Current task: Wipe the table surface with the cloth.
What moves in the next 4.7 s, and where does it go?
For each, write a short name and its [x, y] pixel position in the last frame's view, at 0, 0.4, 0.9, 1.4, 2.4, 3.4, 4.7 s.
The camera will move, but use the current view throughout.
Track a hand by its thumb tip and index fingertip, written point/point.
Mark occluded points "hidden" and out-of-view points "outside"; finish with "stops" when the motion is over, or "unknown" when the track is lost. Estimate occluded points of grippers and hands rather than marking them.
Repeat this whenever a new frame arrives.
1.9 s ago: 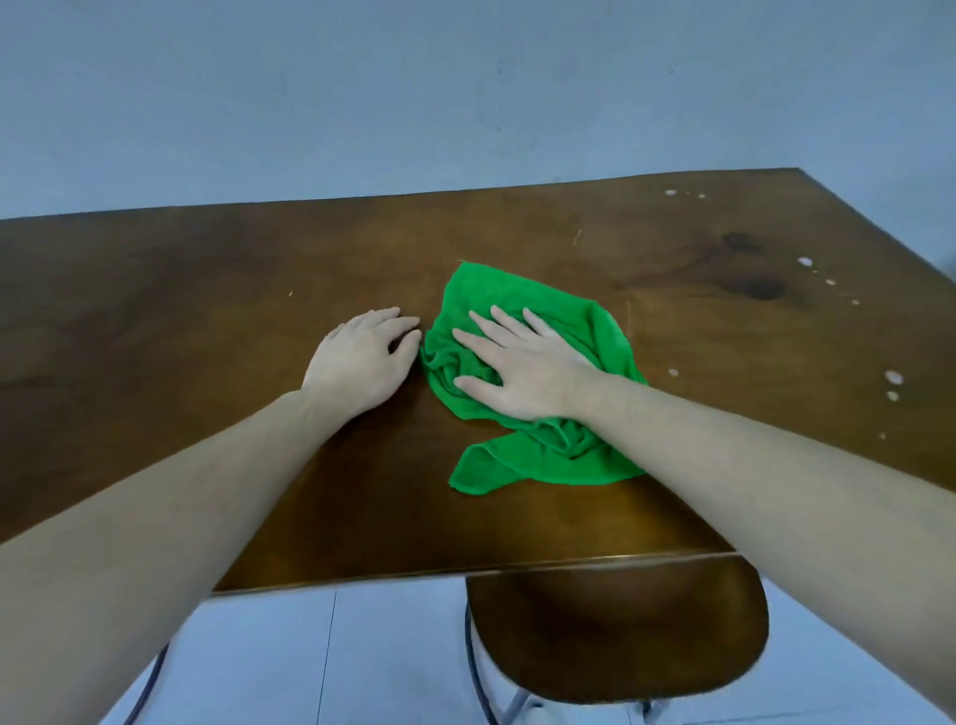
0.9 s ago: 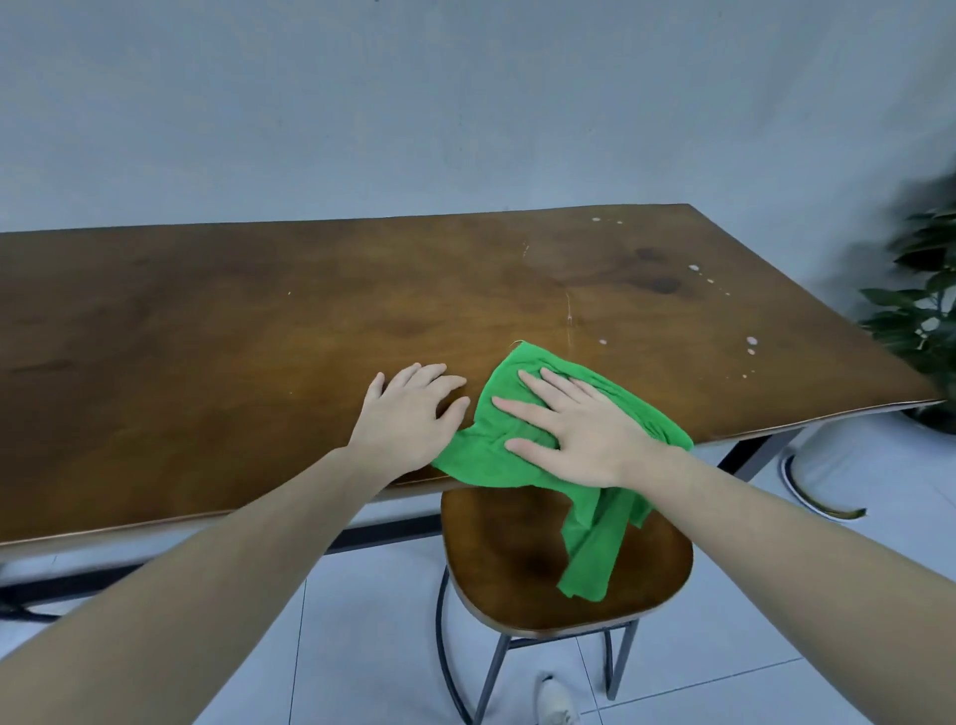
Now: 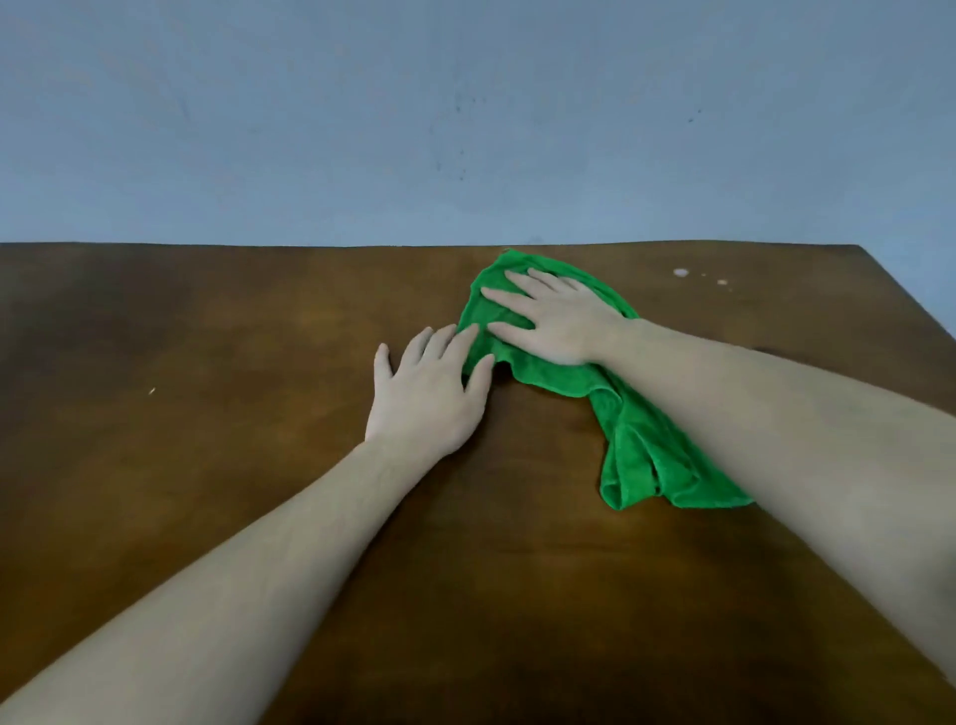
green cleaning cloth: [590, 366] [582, 339] [638, 325] [628, 440] outside [780, 407] outside
left hand: [486, 352]/[474, 322] [492, 356]/[479, 326] [490, 358]/[480, 330] [495, 410]/[486, 380] outside/[578, 690] [718, 369]/[675, 341] [772, 369]/[745, 342]
right hand: [491, 326]/[485, 289] [493, 291]/[485, 259] [573, 276]/[566, 250] [567, 405]/[554, 358] outside/[724, 696] [684, 355]/[657, 311] [927, 453]/[828, 407]

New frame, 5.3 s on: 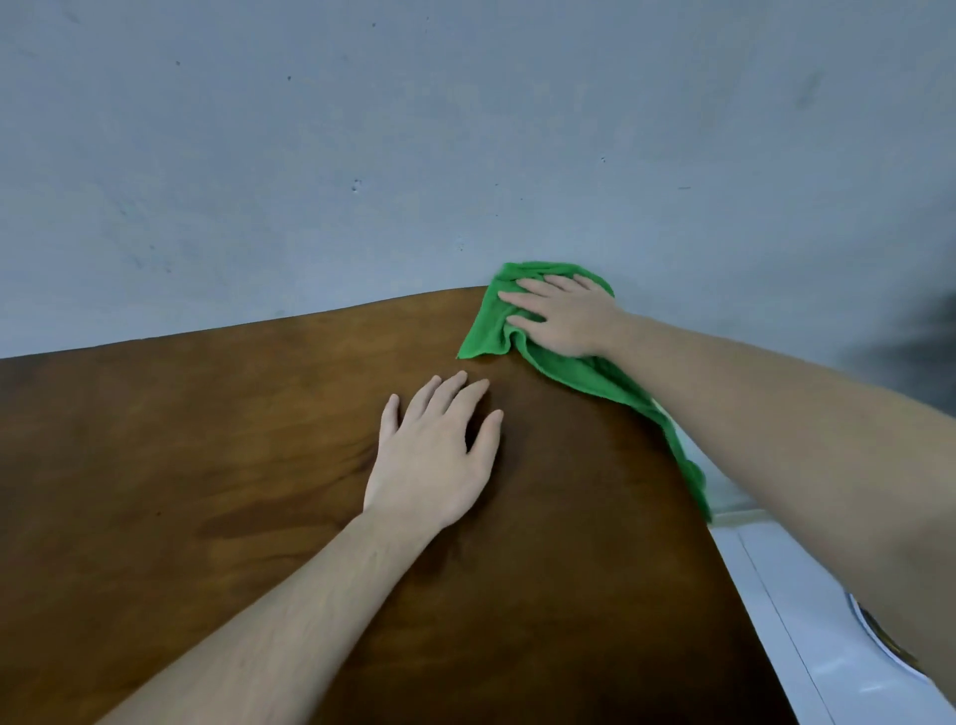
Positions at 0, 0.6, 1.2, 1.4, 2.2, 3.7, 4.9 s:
green cleaning cloth: [575, 347] [576, 426] outside outside [604, 438] [588, 359] [711, 704]
left hand: [497, 406]/[486, 373] [487, 445]/[489, 415] outside/[485, 704] outside/[494, 722] [550, 396]/[549, 369] [565, 399]/[556, 366] [608, 693]/[631, 604]
right hand: [508, 317]/[501, 292] [521, 451]/[519, 394] outside outside [555, 400]/[570, 354] [587, 344]/[605, 307] [714, 700]/[724, 583]

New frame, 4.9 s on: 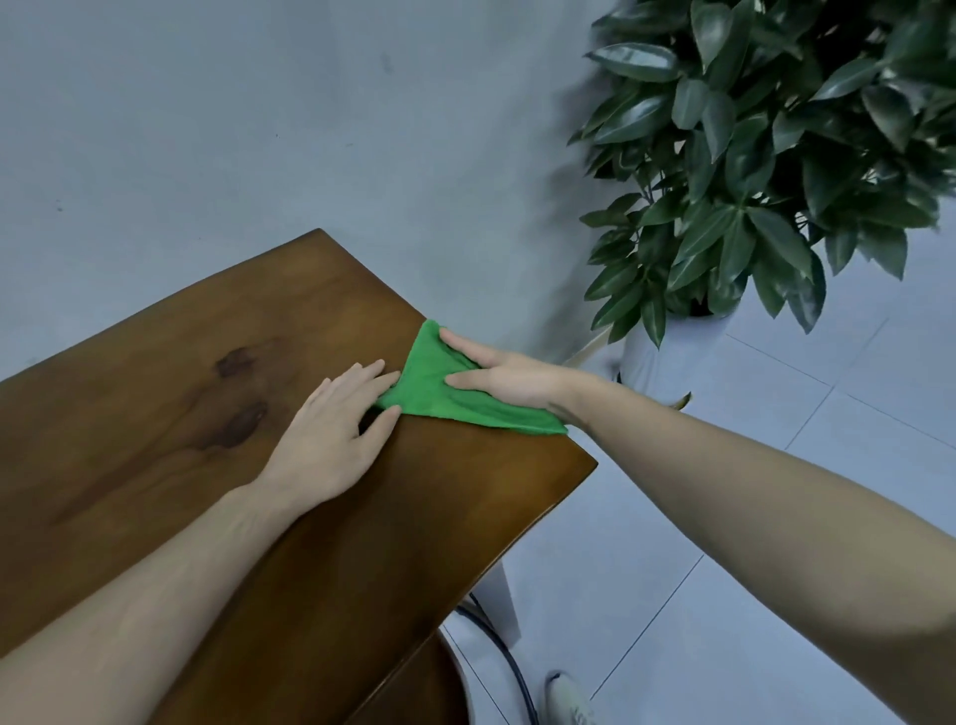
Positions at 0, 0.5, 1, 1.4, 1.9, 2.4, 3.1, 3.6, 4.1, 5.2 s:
green cleaning cloth: [456, 392] [571, 556] [496, 558] [521, 544] [396, 606] [396, 660] [503, 521] [442, 578] outside outside
left hand: [395, 406]/[396, 368] [358, 521]/[379, 468] [341, 550]/[364, 496] [340, 551]/[364, 498] [313, 545]/[337, 528] [329, 662]/[372, 586] [321, 666]/[365, 585] [287, 652]/[337, 609] outside outside
right hand: [447, 380]/[440, 336] [561, 455]/[562, 411] [447, 583]/[436, 509] [499, 548]/[467, 459] [367, 706]/[337, 578] [349, 721]/[401, 563] [467, 498]/[585, 492] [378, 595]/[512, 544] outside outside

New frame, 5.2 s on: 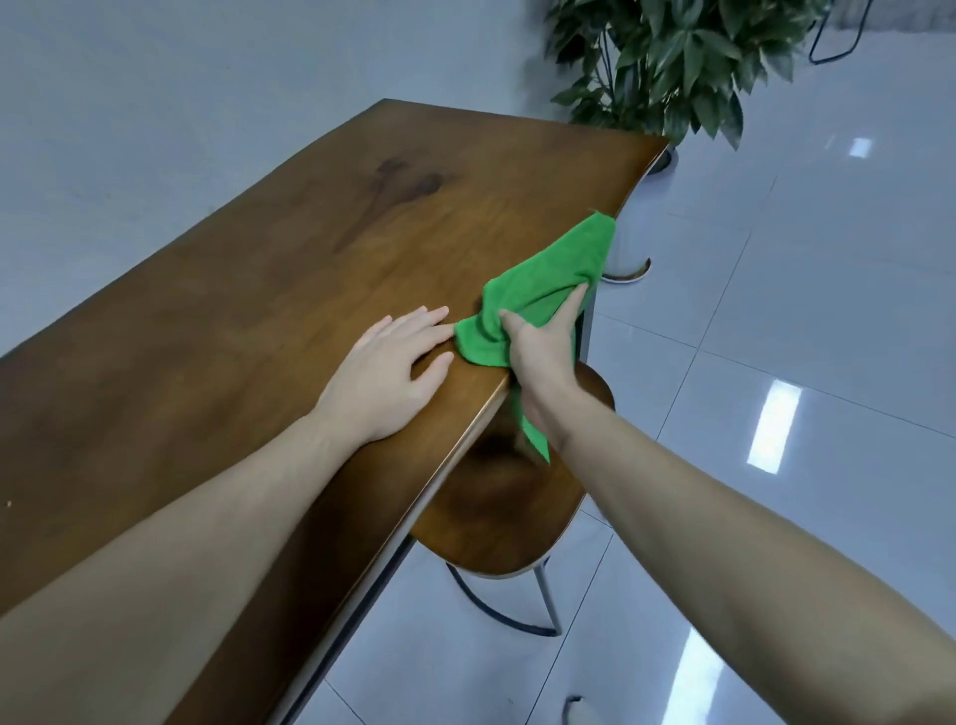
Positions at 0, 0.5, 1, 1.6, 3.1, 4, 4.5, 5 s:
green cleaning cloth: [538, 302] [428, 462] [362, 554] [477, 392] outside outside outside outside
left hand: [447, 351]/[460, 323] [341, 480]/[369, 438] [222, 609]/[278, 539] [231, 613]/[281, 542] outside outside outside unknown
right hand: [496, 309]/[581, 281] [389, 471]/[476, 436] [299, 553]/[427, 479] [441, 383]/[511, 351] outside/[265, 675] outside outside outside

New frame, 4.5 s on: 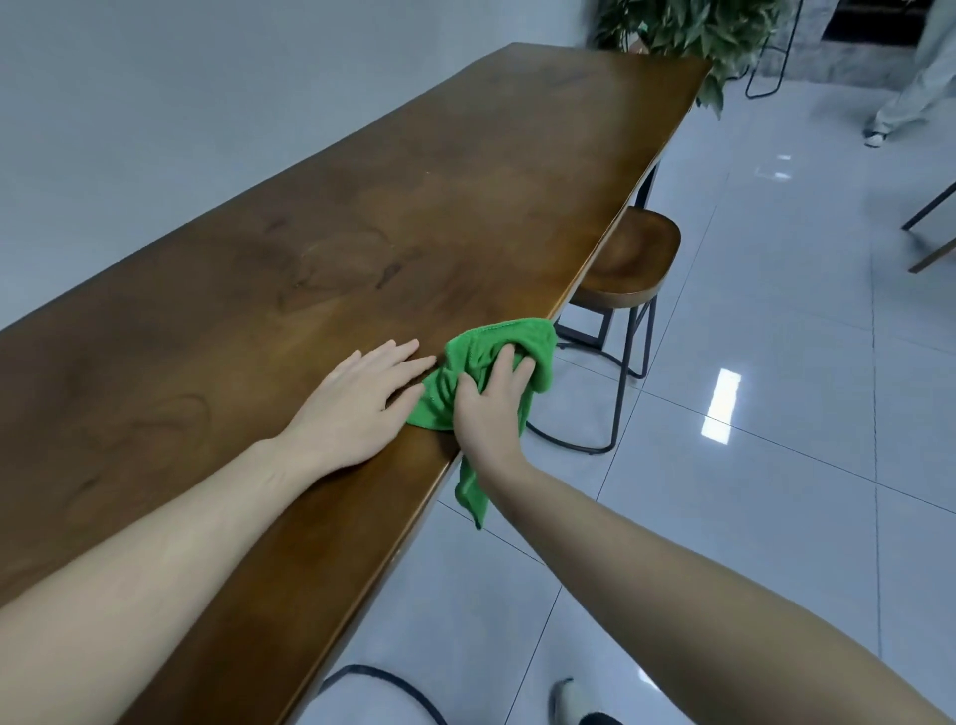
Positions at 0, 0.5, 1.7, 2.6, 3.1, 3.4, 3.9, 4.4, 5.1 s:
green cleaning cloth: [485, 383] [526, 333] [374, 562] outside [326, 634] [354, 597] outside outside outside
left hand: [419, 384]/[434, 354] [396, 444]/[398, 399] [230, 663]/[266, 589] outside outside outside outside unknown
right hand: [464, 377]/[499, 342] [496, 312]/[556, 288] [326, 559]/[399, 490] outside/[242, 715] [244, 639]/[355, 550] [286, 594]/[383, 515] outside outside outside

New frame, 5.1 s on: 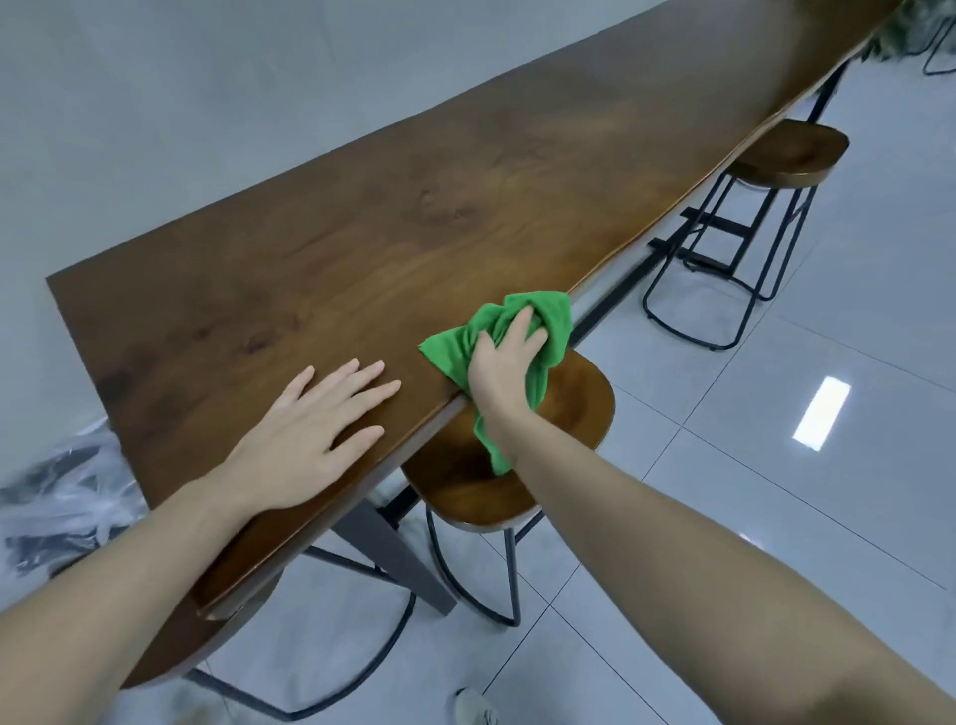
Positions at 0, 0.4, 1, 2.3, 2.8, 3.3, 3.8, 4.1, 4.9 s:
green cleaning cloth: [505, 351] [467, 394] [455, 392] [233, 549] [244, 485] [247, 490] [186, 360] [179, 352] [155, 304]
left hand: [375, 423]/[398, 382] [374, 427]/[389, 383] [305, 461]/[333, 428] [111, 493]/[145, 460] [82, 556]/[110, 515] [92, 545]/[122, 523] [148, 456]/[118, 429] [153, 416]/[114, 404] [160, 378]/[124, 368]
right hand: [486, 332]/[532, 306] [438, 376]/[489, 341] [447, 375]/[499, 340] [199, 605]/[220, 587] [131, 503]/[160, 495] [143, 529]/[168, 515] [66, 383]/[114, 379] [69, 382]/[107, 377] [51, 328]/[90, 334]

